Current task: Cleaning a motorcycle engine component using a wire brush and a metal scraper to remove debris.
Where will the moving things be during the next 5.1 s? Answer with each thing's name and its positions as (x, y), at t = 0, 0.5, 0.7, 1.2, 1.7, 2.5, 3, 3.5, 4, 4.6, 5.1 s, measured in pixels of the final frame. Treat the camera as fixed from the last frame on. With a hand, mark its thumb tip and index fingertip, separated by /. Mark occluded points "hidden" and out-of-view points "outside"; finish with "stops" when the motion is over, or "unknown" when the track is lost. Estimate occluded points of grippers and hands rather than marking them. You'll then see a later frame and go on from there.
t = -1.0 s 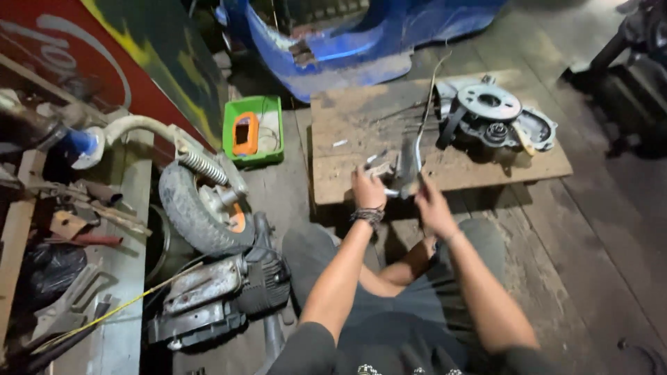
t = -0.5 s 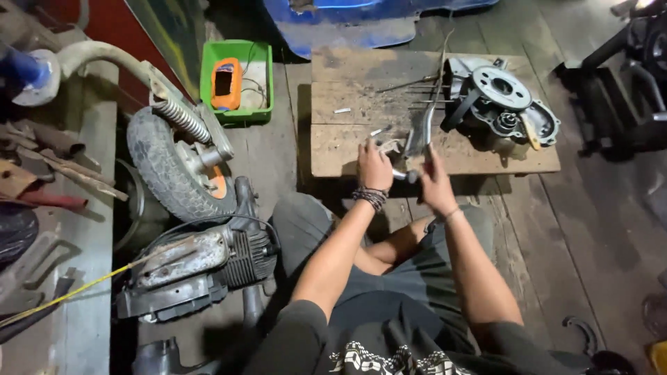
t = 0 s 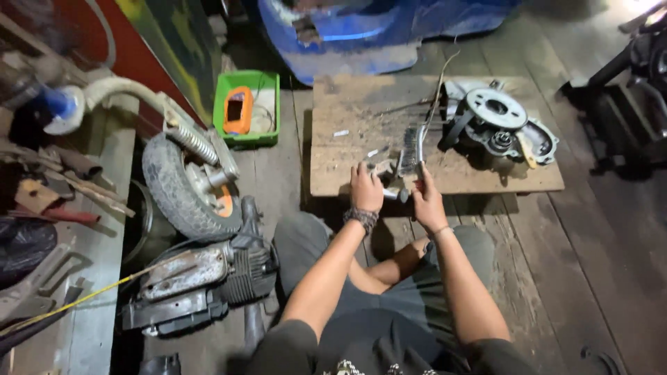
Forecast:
wire brush with silver and red handle: (417, 158) (423, 160) (421, 169) (457, 145) (420, 158) (422, 157) (422, 181) (422, 191) (421, 180) (419, 182) (421, 174)
right hand: (414, 195)/(422, 167) (419, 191)/(424, 167) (419, 195)/(424, 172) (452, 177)/(455, 149) (420, 185)/(426, 160) (416, 190)/(423, 164) (419, 206)/(427, 180) (422, 214)/(430, 188) (418, 208)/(428, 182) stops

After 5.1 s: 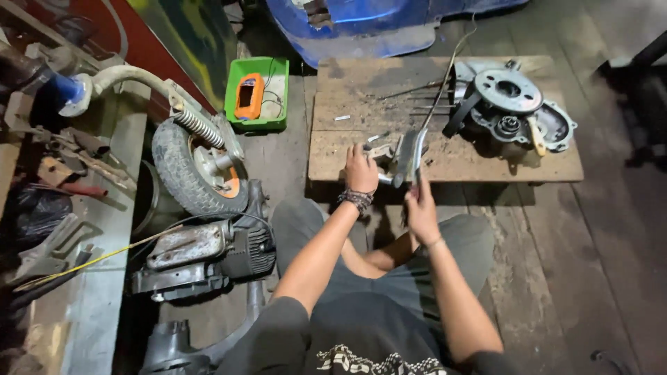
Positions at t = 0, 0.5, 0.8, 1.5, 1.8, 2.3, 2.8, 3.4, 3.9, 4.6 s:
wire brush with silver and red handle: (415, 165) (410, 146) (412, 155) (416, 153) (408, 147) (417, 164) (417, 153) (417, 138) (414, 137) (415, 143)
right hand: (408, 196)/(419, 171) (406, 176)/(417, 152) (408, 182)/(417, 157) (426, 191)/(424, 160) (412, 185)/(412, 154) (419, 197)/(425, 170) (416, 190)/(419, 163) (416, 170)/(423, 142) (409, 170)/(421, 146) (413, 178)/(423, 152)

